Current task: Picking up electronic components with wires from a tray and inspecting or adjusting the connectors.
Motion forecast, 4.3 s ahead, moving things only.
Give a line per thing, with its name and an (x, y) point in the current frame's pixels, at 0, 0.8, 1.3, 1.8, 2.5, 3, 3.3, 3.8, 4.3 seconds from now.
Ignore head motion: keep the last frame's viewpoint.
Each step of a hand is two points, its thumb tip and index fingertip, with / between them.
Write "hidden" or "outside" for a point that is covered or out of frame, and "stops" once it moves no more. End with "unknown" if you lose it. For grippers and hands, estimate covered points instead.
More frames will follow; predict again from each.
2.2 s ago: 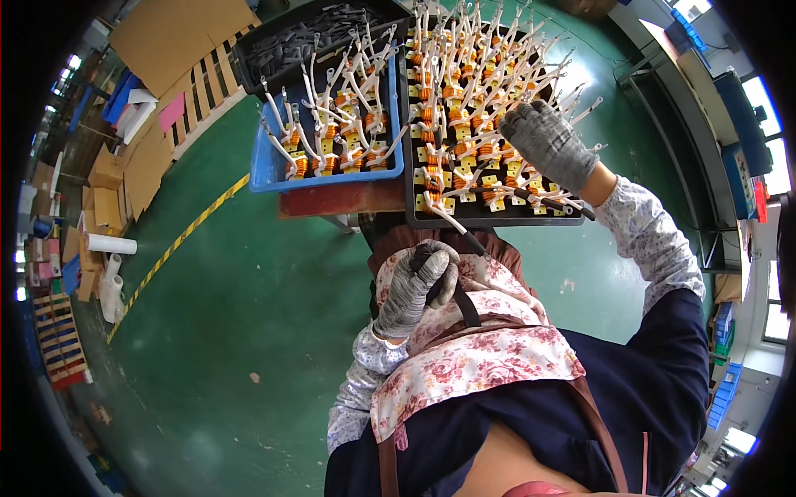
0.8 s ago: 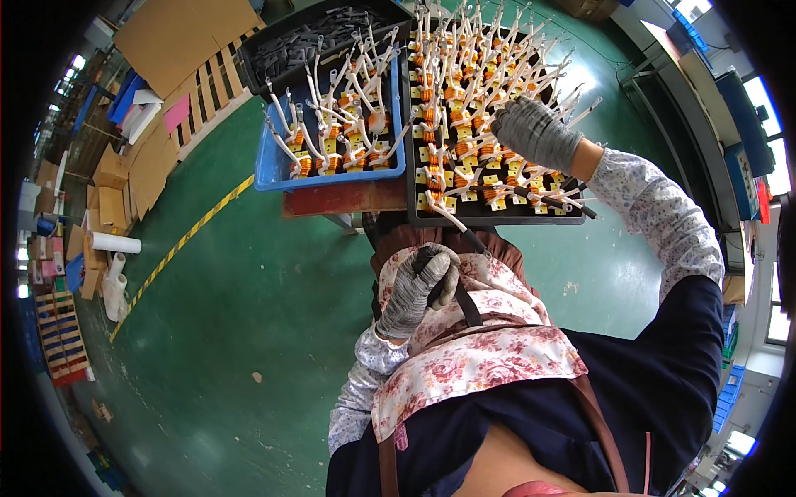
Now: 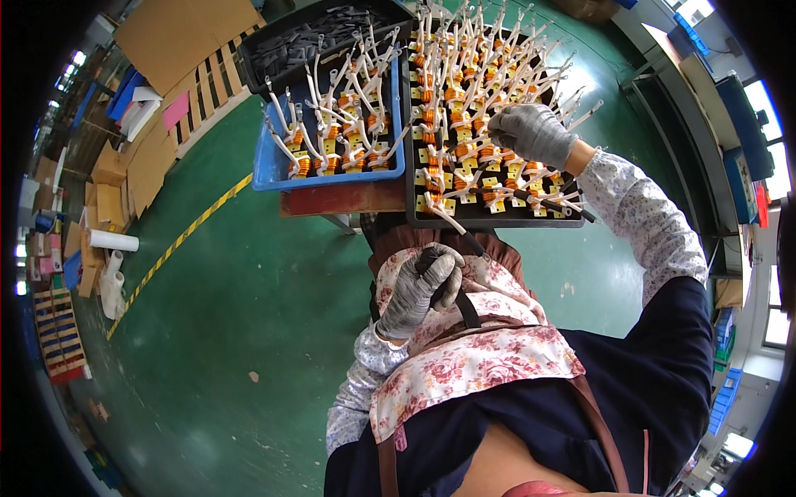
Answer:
bunch of black sleeves: (433, 271) (434, 271) (434, 272) (437, 276) (443, 264) (431, 258) (422, 263) (410, 268) (403, 269)
black sleeve: hidden hidden hidden hidden (454, 231) (455, 192) (465, 101) hidden hidden
left hand: (446, 258)/(459, 263) (452, 258)/(462, 263) (452, 258)/(461, 266) (431, 248)/(456, 255) (441, 237)/(463, 241) (444, 243)/(454, 254) (438, 251)/(449, 260) (428, 259)/(433, 259) (420, 259)/(428, 261)
right hand: (499, 137)/(498, 127) (495, 130)/(497, 125) (500, 129)/(498, 120) (510, 132)/(506, 110) (466, 216)/(457, 194) (484, 168)/(452, 178) (469, 109)/(468, 99) (463, 100)/(470, 98) (471, 108)/(479, 109)

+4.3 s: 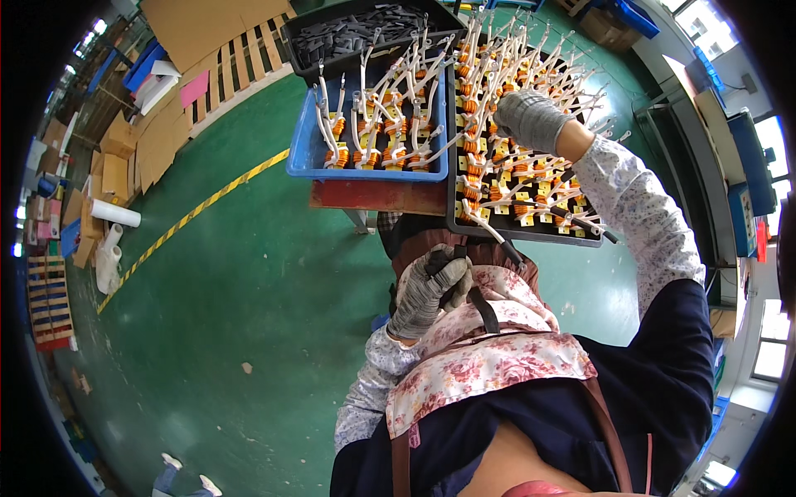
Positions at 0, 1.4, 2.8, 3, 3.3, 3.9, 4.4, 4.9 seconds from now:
bunch of black sleeves: (442, 272) (459, 271) (445, 265) (447, 264) (441, 268) (444, 272) (450, 272) (491, 261)
black sleeve: hidden (494, 118) (492, 89) (491, 93) (490, 98) (487, 107) (494, 104) hidden
left hand: (460, 264)/(466, 266) (476, 263)/(481, 269) (459, 254)/(474, 254) (460, 253)/(475, 253) (456, 255)/(471, 255) (461, 258)/(473, 258) (467, 261)/(477, 260) (518, 261)/(521, 256)
right hand: (509, 124)/(516, 126) (489, 125)/(489, 118) (500, 95)/(493, 87) (503, 99)/(499, 94) (497, 113)/(488, 110) (487, 115)/(483, 108) (490, 108)/(484, 97) (514, 250)/(504, 230)

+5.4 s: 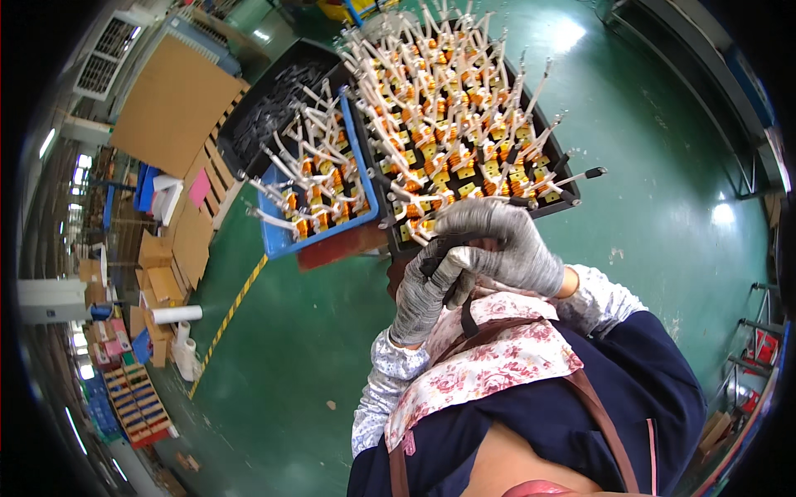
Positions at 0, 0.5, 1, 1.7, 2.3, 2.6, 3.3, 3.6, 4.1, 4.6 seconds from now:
bunch of black sleeves: (438, 260) (459, 272) (461, 276) (464, 281) (469, 283) (464, 284) (468, 284) (472, 284) (462, 285) (454, 275)
black sleeve: (445, 244) (574, 105) (561, 112) (564, 125) (562, 129) (564, 121) (563, 119) (557, 125) stops
black sleeve: hidden hidden hidden hidden hidden hidden hidden hidden (480, 254) (462, 247)
left hand: (461, 252)/(471, 256) (475, 261)/(488, 264) unknown
right hand: (457, 258)/(443, 227) (577, 104)/(574, 92) (567, 119)/(568, 116) (568, 124)/(574, 127) (566, 131)/(564, 129) (562, 128)/(562, 118) (561, 122)/(561, 114) (556, 175)/(554, 149) (489, 251)/(482, 235) (480, 249)/(461, 238)

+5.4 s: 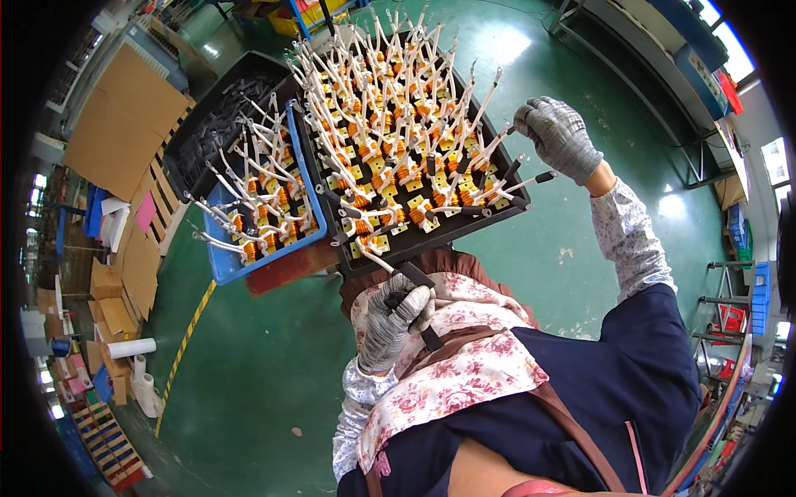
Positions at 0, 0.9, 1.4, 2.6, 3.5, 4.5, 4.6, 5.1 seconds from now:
black sleeve: (520, 122) (512, 132) (508, 140) (517, 138) (492, 110) (491, 117) (486, 122) (491, 118)
right hand: (521, 127)/(522, 122) (515, 142)/(523, 138) (509, 141)/(510, 137) (511, 137)/(509, 127) (494, 117)/(489, 109) (501, 119)/(506, 118) (502, 126)/(506, 123) (495, 126)/(491, 119)

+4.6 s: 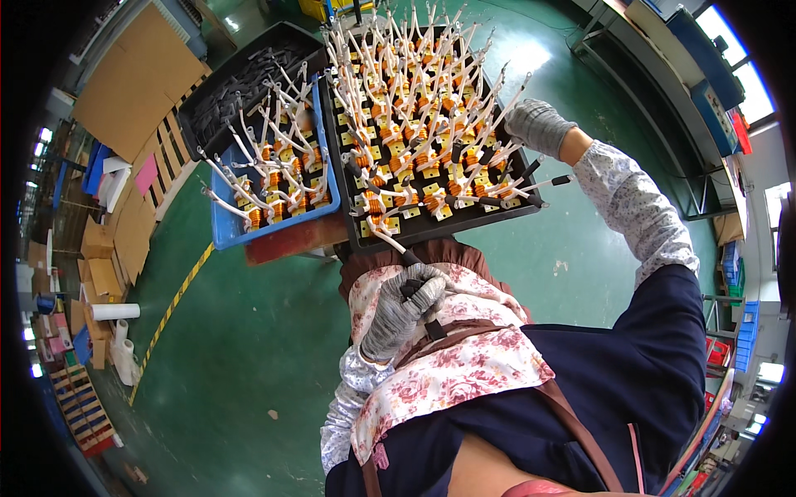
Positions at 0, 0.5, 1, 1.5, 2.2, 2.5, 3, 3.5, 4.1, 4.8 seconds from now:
bunch of black sleeves: (414, 290) (415, 289) (433, 278) (420, 282) (414, 277) (415, 278) (414, 279) (408, 283) (415, 285) (417, 276)
black sleeve: hidden hidden hidden (433, 257) (463, 151) (508, 93) (498, 92) (495, 110) (504, 118) hidden
left hand: (436, 278)/(444, 285) (437, 278)/(445, 285) (460, 284)/(458, 252) (433, 267)/(443, 271) (424, 264)/(442, 269) (426, 267)/(443, 274) (425, 269)/(441, 276) (422, 272)/(439, 279) (427, 274)/(442, 280) (435, 264)/(453, 269)
right hand: (524, 130)/(528, 128) (519, 128)/(516, 121) (472, 238)/(446, 214) (443, 259)/(424, 230) (503, 131)/(476, 146) (507, 91)/(515, 96) (498, 90)/(508, 91) (499, 114)/(504, 118) (499, 127)/(498, 116) (505, 110)/(511, 93)

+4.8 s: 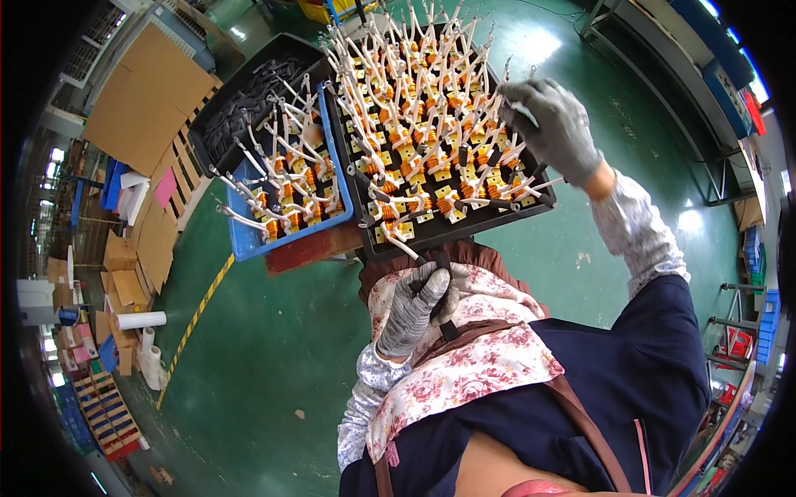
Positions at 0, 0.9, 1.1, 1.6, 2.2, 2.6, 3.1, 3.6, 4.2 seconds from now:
bunch of black sleeves: (427, 283) (414, 299) (414, 300) (414, 300) (415, 299) (417, 295) (430, 287) (438, 289) (438, 295)
left hand: (443, 271)/(463, 274) (428, 282)/(448, 277) (428, 283)/(448, 277) (429, 283)/(450, 275) (433, 282)/(451, 280) (435, 284)/(450, 278) (452, 284)/(458, 263) (431, 262)/(444, 257) (449, 274)/(471, 278)
right hand: (504, 109)/(508, 90) (501, 102)/(508, 101) (503, 109)/(511, 108) (507, 117)/(514, 118) (526, 135)/(529, 135) (506, 138)/(501, 125) (515, 127)/(512, 112) (441, 287)/(419, 271) (463, 185)/(451, 191)

